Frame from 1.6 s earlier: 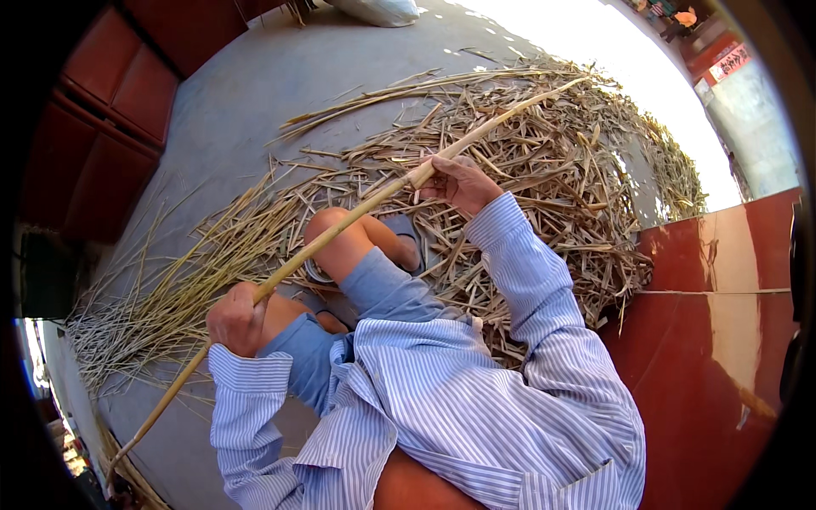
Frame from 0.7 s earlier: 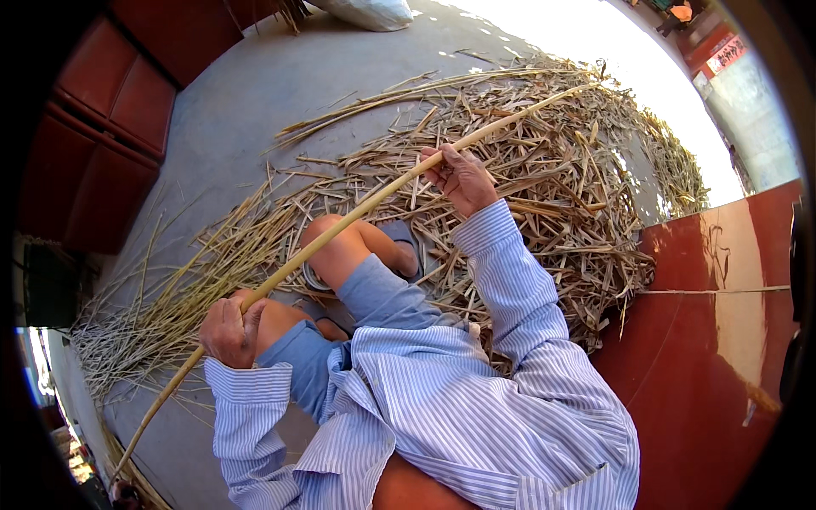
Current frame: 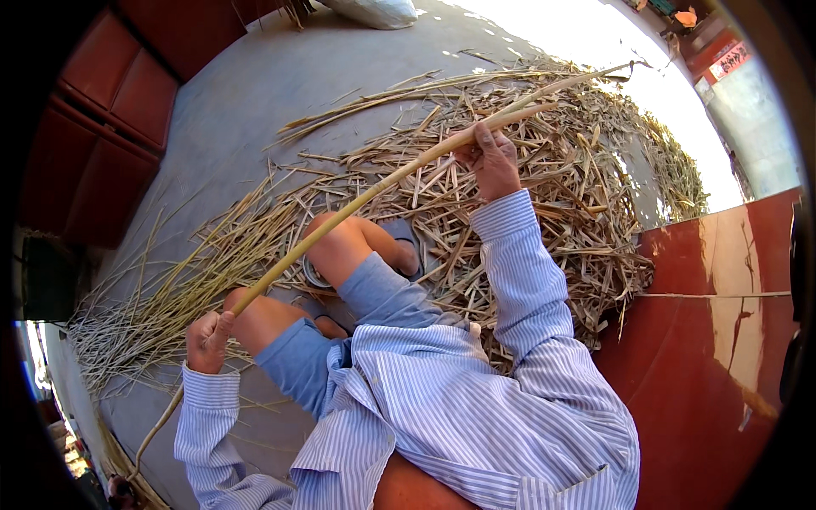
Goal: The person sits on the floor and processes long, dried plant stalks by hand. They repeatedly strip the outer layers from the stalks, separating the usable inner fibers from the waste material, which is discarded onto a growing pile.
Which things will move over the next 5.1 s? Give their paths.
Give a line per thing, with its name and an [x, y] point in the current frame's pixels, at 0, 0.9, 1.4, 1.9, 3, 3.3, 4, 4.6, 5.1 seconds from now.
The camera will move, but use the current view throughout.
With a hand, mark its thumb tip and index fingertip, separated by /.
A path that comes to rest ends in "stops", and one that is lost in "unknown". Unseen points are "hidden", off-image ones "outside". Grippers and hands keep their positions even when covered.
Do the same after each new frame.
thick yellow reed stalk: [357, 204] [397, 220] [379, 216] [386, 219] [401, 230] [401, 215] [385, 198] [388, 203] [390, 203]
left hand: [228, 312]/[220, 337] [209, 363]/[198, 378] [232, 348]/[209, 348] [243, 356]/[239, 376] [277, 323]/[251, 336] [277, 320]/[252, 328] [302, 277]/[283, 289] [267, 319]/[250, 329] [304, 281]/[284, 292]
right hand: [483, 125]/[469, 133] [546, 131]/[532, 130] [499, 127]/[483, 135] [493, 119]/[480, 115] [584, 117]/[566, 110] [565, 119]/[545, 120] [479, 149]/[461, 135] [519, 109]/[510, 114] [504, 120]/[487, 120]

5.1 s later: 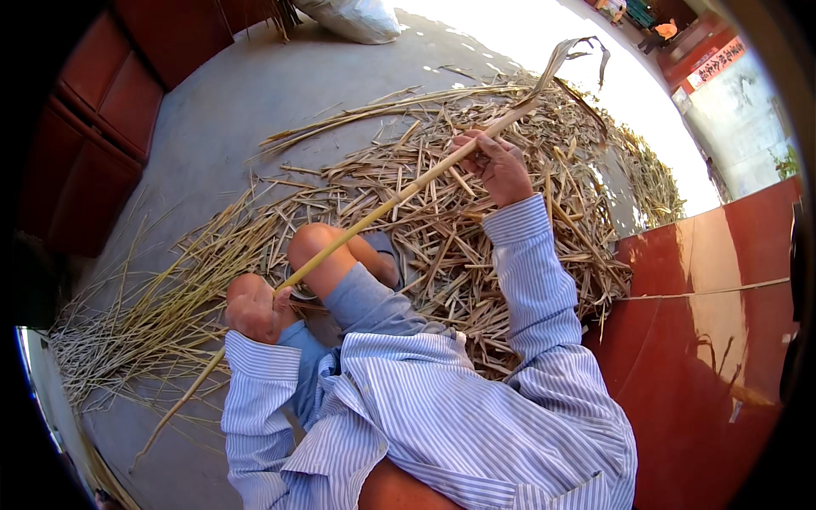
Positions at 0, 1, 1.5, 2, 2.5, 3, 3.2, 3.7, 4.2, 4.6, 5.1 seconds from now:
thick yellow reed stalk: [375, 214] [367, 222] [357, 207] [369, 227] [362, 244] [363, 246] [361, 234] [351, 250] [366, 252] [352, 252] [345, 281]
left hand: [290, 292]/[269, 303] [288, 293]/[269, 303] [276, 288]/[254, 298] [275, 306]/[252, 322] [281, 316]/[260, 327] [295, 316]/[270, 329] [279, 310]/[257, 322] [285, 311]/[263, 320] [246, 342]/[226, 356] [247, 332]/[229, 344] [255, 348]/[234, 357]
right hand: [485, 134]/[469, 134] [443, 158]/[437, 161] [481, 127]/[474, 130] [505, 131]/[487, 124] [481, 138]/[471, 148] [498, 110]/[487, 118] [514, 109]/[499, 110] [465, 151]/[455, 155] [570, 143]/[557, 145] [545, 173]/[519, 156] [508, 174]/[496, 178]

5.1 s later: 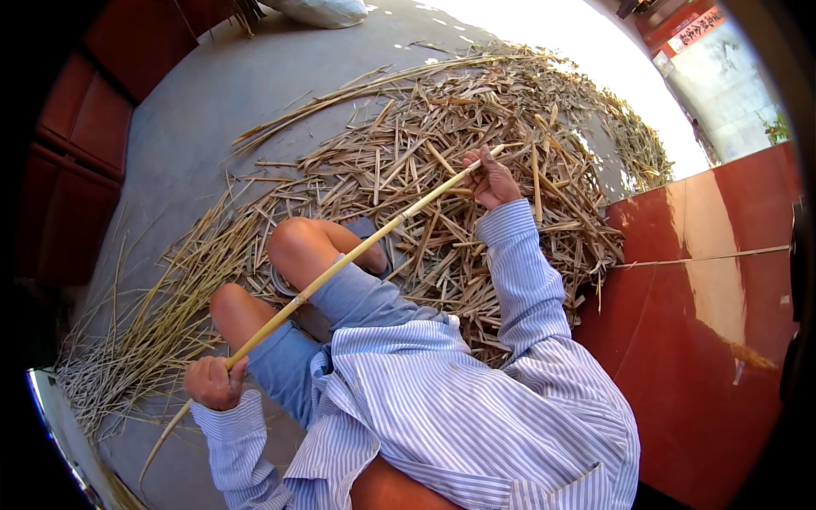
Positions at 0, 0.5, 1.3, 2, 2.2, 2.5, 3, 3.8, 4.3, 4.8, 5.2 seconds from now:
thick yellow reed stalk: [325, 277] [304, 291] [136, 305] hidden hidden hidden hidden hidden hidden hidden hidden
bunch of unpeeled reed stalks: [360, 91] [360, 91] [360, 91] [360, 91] [360, 91] [360, 91] [360, 91] [360, 91] [360, 91] [331, 129] [353, 142]
left hand: [244, 357]/[225, 368] [244, 362]/[224, 374] [153, 294]/[143, 300] [232, 368]/[226, 370] [256, 390]/[251, 391] [236, 373]/[230, 370] [269, 256]/[266, 259] [303, 296]/[299, 284] [310, 301]/[305, 287] [314, 294]/[313, 291] [320, 286]/[320, 284]
right hand: [487, 146]/[474, 150] [524, 131]/[501, 132] [451, 168]/[447, 175] [236, 207]/[244, 212] [244, 208]/[253, 213] [242, 194]/[248, 184] [359, 194]/[362, 179] [350, 192]/[341, 178] [404, 144]/[413, 139] [295, 129]/[287, 114] [306, 130]/[307, 128]

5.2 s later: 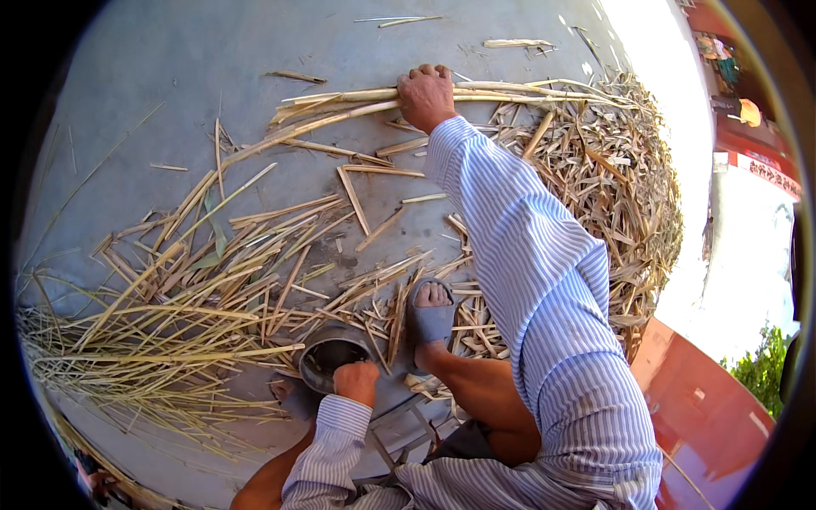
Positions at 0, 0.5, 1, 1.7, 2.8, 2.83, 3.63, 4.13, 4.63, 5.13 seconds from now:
bunch of unpeeled reed stalks: [427, 93] [571, 195] [645, 332] [664, 329] [535, 218] stops
thin reed stalk: hidden hidden hidden hidden [548, 386] [541, 400] [591, 506] [612, 484] [605, 467] [566, 502]
left hand: [364, 377]/[366, 374] [423, 395]/[457, 408] [356, 502]/outside outside [554, 452]/[552, 468] [545, 470]/[543, 488] outside outside outside outside
right hand: [407, 92]/[407, 88] [372, 186]/[389, 172] [555, 395]/[619, 349] [674, 295]/[658, 278] [647, 276]/[630, 275] [650, 278]/[633, 278] [685, 372]/[665, 374] [660, 437]/[635, 438] [653, 405]/[644, 400] [676, 330]/[671, 329]

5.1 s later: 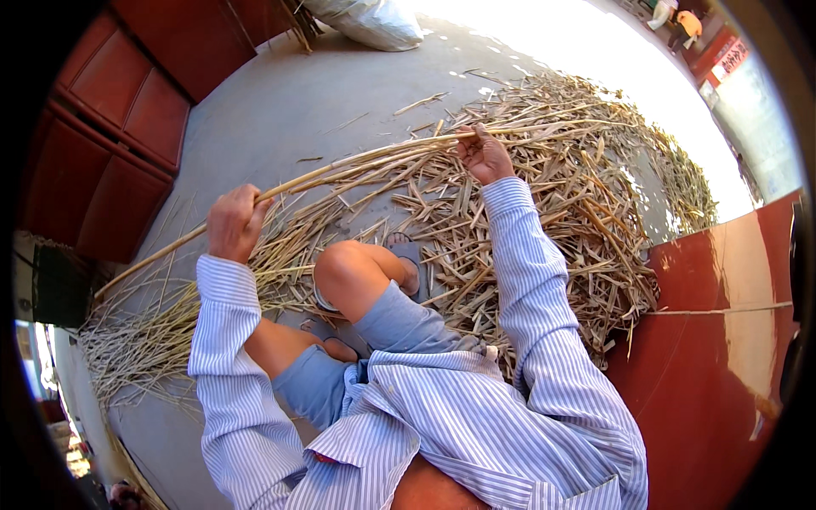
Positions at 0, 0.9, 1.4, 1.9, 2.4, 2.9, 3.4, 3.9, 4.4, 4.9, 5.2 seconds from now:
thin reed stalk: [338, 166] [389, 160] [404, 154] [404, 156] [383, 162] [403, 177] [411, 172] [411, 171] [384, 165] [344, 179] [348, 190]
dry reed husk strips: hidden [424, 123] [393, 136] [405, 148] [445, 147] [581, 194] hidden hidden hidden hidden hidden
left hand: [276, 198]/[261, 198] [398, 154]/[381, 139] [346, 173]/[336, 171] [358, 175]/[343, 185] [381, 162]/[375, 158] [493, 177]/[483, 142] [365, 188]/[352, 192] [374, 186]/[357, 184] [355, 180]/[339, 181] [313, 204]/[304, 200] [309, 166]/[305, 177]
right hand: [477, 124]/[465, 126] [429, 144]/[418, 146] [466, 142]/[454, 146] [472, 138]/[463, 134] [498, 131]/[488, 134] [456, 153]/[441, 155] [495, 150]/[481, 146] [489, 154]/[478, 163] [519, 162]/[504, 158] [509, 145]/[498, 141] [498, 154]/[492, 149]

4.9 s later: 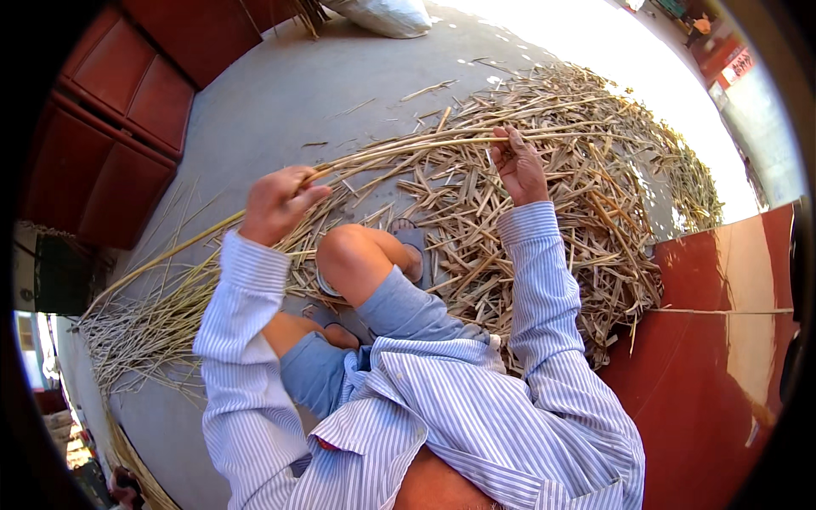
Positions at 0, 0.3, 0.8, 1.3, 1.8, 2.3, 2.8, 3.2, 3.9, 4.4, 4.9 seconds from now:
thin reed stalk: [351, 161] [354, 173] [392, 162] [395, 164] [373, 182] [338, 185] [369, 186] [380, 172] [357, 196] [360, 192] [355, 198]
left hand: [319, 186]/[309, 182] [315, 147]/[310, 158] [384, 165]/[373, 164] [390, 169]/[378, 167] [361, 192]/[350, 191] [289, 209]/[279, 205] [370, 185]/[366, 179] [389, 174]/[380, 171] [342, 201]/[333, 205] [356, 198]/[339, 197] [351, 203]/[337, 202]
right hand: [519, 132]/[508, 128] [508, 141]/[501, 136] [489, 143]/[478, 150] [510, 152]/[498, 155] [502, 143]/[493, 137] [532, 131]/[528, 133] [505, 133]/[501, 145] [505, 145]/[499, 148] [534, 142]/[521, 142] [530, 136]/[522, 144] [507, 141]/[496, 137]

